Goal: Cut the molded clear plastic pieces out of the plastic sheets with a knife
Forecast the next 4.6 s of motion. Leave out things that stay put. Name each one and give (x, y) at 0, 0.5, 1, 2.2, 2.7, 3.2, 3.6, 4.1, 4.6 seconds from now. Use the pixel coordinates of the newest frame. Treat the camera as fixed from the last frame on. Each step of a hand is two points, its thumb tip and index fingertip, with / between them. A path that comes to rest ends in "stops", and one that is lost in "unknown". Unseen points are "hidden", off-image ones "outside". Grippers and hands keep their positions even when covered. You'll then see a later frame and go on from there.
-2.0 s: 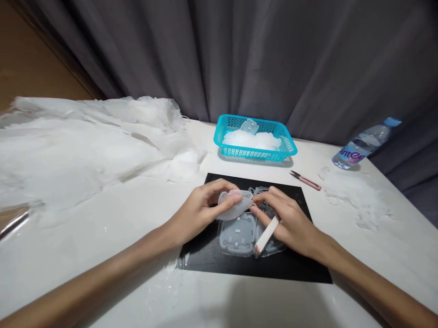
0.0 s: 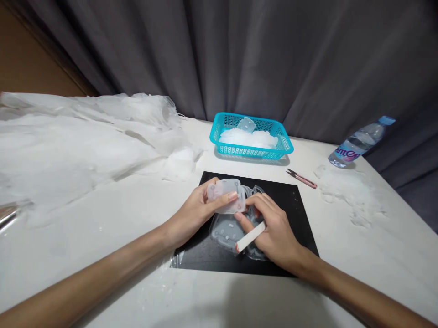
white craft knife: (250, 237) (253, 239) (268, 206) (277, 197) (265, 252) (266, 271) (270, 273) (273, 266) (290, 185)
molded clear plastic sheet: (240, 230) (239, 230) (251, 222) (262, 211) (259, 196) (259, 196) (259, 196) (259, 196) (262, 216)
clear plastic piece: (226, 196) (227, 200) (216, 208) (223, 225) (230, 217) (241, 219) (242, 224) (243, 226) (262, 187)
clear plastic piece: (225, 231) (227, 233) (241, 220) (250, 202) (249, 200) (249, 200) (249, 200) (249, 200) (248, 210)
left hand: (237, 194)/(223, 198) (241, 201)/(221, 202) (225, 221)/(222, 207) (237, 234)/(232, 226) (239, 211)/(234, 215) (236, 224)/(241, 220) (232, 223)/(241, 227) (235, 222)/(236, 226) (247, 227)/(254, 206)
right hand: (239, 214)/(244, 214) (244, 215)/(244, 215) (264, 197)/(263, 197) (267, 185)/(262, 177) (247, 219)/(246, 222) (259, 221)/(248, 220) (260, 226)/(250, 221) (259, 221)/(252, 220) (270, 172)/(270, 176)

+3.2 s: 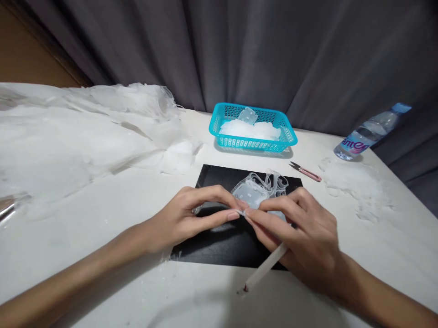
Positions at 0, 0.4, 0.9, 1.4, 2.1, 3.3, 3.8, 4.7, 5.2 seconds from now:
white craft knife: (266, 267) (270, 269) (273, 263) (293, 177) (332, 197) (313, 250) (312, 259) (318, 252) (320, 253)
molded clear plastic sheet: (260, 190) (260, 190) (260, 190) (263, 210) (250, 203) (252, 197) stops
clear plastic piece: (240, 213) (241, 218) (242, 221) (263, 180) hidden hidden hidden hidden hidden
clear plastic piece: (249, 194) (249, 194) (249, 194) (248, 203) (229, 203) stops
left hand: (235, 218)/(240, 214) (231, 217)/(240, 221) (233, 216)/(235, 220) (246, 221)/(254, 199) (242, 225)/(233, 219) (249, 255)/(267, 236) (250, 256)/(266, 237) (247, 259)/(266, 237) (248, 260)/(270, 238)
right hand: (259, 215)/(247, 214) (260, 220)/(249, 215) (258, 215)/(251, 214) (271, 164)/(272, 168) (321, 179)/(279, 179) (275, 239)/(273, 240) (276, 241)/(270, 242) (282, 239)/(279, 241) (281, 239)/(279, 241)

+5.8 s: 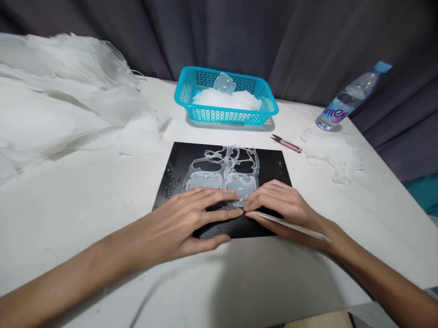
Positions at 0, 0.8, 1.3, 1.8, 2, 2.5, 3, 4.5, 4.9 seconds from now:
white craft knife: (289, 225) (298, 229) (290, 232) (289, 230) (288, 230) (296, 231) (292, 235) (304, 191) (300, 234)
molded clear plastic sheet: (225, 176) (225, 175) (224, 176) (225, 175) (225, 176) (225, 176) (224, 176) (235, 171) (235, 188)
clear plastic piece: (205, 182) (205, 182) (205, 182) (205, 182) (205, 182) (205, 182) (205, 182) (220, 191) (226, 196)
left hand: (225, 237)/(245, 214) (224, 238)/(244, 213) (224, 238)/(245, 213) (225, 238)/(246, 213) (225, 237)/(248, 214) (225, 239)/(246, 215) (224, 239)/(246, 214) (234, 201)/(232, 171) (235, 192)/(230, 187)
right hand: (252, 215)/(248, 215) (259, 215)/(257, 218) (253, 215)/(252, 218) (253, 215)/(251, 218) (252, 214)/(250, 218) (260, 212)/(257, 219) (254, 214)/(253, 219) (260, 193)/(253, 188) (267, 191)/(252, 183)

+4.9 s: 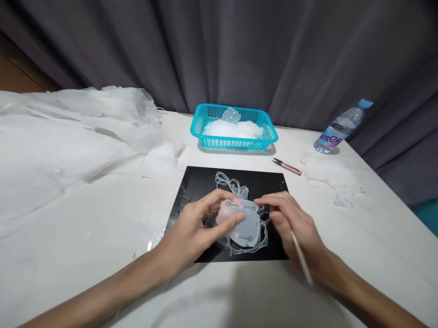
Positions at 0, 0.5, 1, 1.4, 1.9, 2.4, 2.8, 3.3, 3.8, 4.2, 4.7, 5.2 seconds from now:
white craft knife: (301, 256) (288, 258) (275, 271) (265, 275) (286, 249) (270, 259) (286, 234) (292, 204) (269, 211) (273, 209) (265, 224) (290, 225)
molded clear plastic sheet: (243, 210) (237, 199) (236, 200) (229, 202) (241, 204) (238, 206) (250, 205) (258, 196) (252, 191) (256, 195) (234, 164) (239, 205)
clear plastic piece: (235, 217) (234, 218) (234, 228) (199, 187) (216, 212) (223, 227) (201, 194) (214, 212) (212, 102) hidden hidden hidden
left hand: (243, 214)/(238, 208) (238, 214)/(232, 210) (247, 219)/(243, 224) (210, 179)/(201, 189) (231, 205)/(228, 196) (239, 216)/(231, 223) (210, 178)/(203, 182) (220, 196)/(218, 199) (221, 99)/(218, 96) (255, 191)/(246, 183) (244, 143)/(239, 142) (249, 239)/(243, 220)
right hand: (271, 214)/(257, 205) (260, 219)/(259, 203) (259, 223)/(250, 209) (263, 235)/(246, 221) (264, 211)/(252, 199) (247, 225)/(241, 225) (268, 203)/(265, 208) (290, 193)/(286, 199) (264, 192)/(264, 180) (269, 189)/(265, 187) (256, 203)/(259, 199) (281, 193)/(271, 196)

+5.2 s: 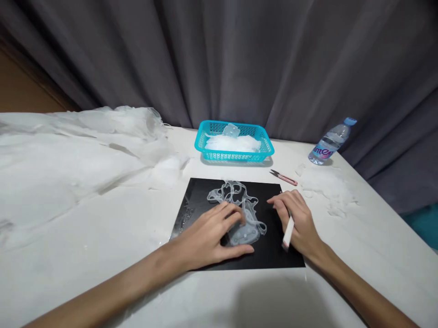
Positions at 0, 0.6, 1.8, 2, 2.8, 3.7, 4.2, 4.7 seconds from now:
white craft knife: (288, 233) (293, 242) (298, 232) (297, 234) (293, 237) (289, 244) (290, 254) (298, 251)
left hand: (250, 247)/(245, 228) (241, 232)/(249, 225) (249, 268)/(257, 243) (246, 269)/(256, 242) (242, 271)/(254, 244) (241, 271)/(257, 242) (241, 271)/(257, 243) (241, 272)/(255, 245)
right hand: (279, 202)/(270, 206) (259, 237)/(257, 238) (266, 222)/(265, 224) (265, 228)/(264, 230) (260, 239)/(261, 239) (260, 246)/(254, 246) (259, 247)/(255, 250) (269, 247)/(263, 250)

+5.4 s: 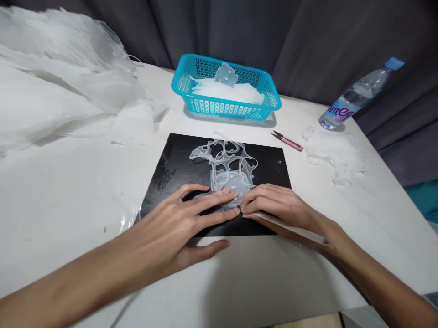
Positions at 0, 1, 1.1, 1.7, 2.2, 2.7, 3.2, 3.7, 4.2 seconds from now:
white craft knife: (289, 227) (293, 225) (290, 225) (286, 224) (286, 227) (292, 233) (295, 259) (282, 256) (335, 169)
molded clear plastic sheet: (229, 173) (229, 174) (228, 173) (229, 174) (228, 173) (230, 173) (228, 176) (226, 171) (244, 166)
left hand: (225, 239)/(244, 213) (223, 240)/(241, 213) (224, 240)/(242, 214) (223, 239)/(243, 213) (224, 240)/(242, 214) (224, 243)/(243, 215) (218, 214)/(207, 224) (233, 203)/(228, 213) (210, 212)/(196, 219)
right hand: (248, 214)/(247, 219) (256, 218)/(252, 221) (251, 219)/(247, 222) (246, 217)/(245, 219) (248, 213)/(245, 219) (249, 215)/(248, 218) (253, 220)/(240, 220) (245, 216)/(232, 215) (298, 145)/(298, 150)

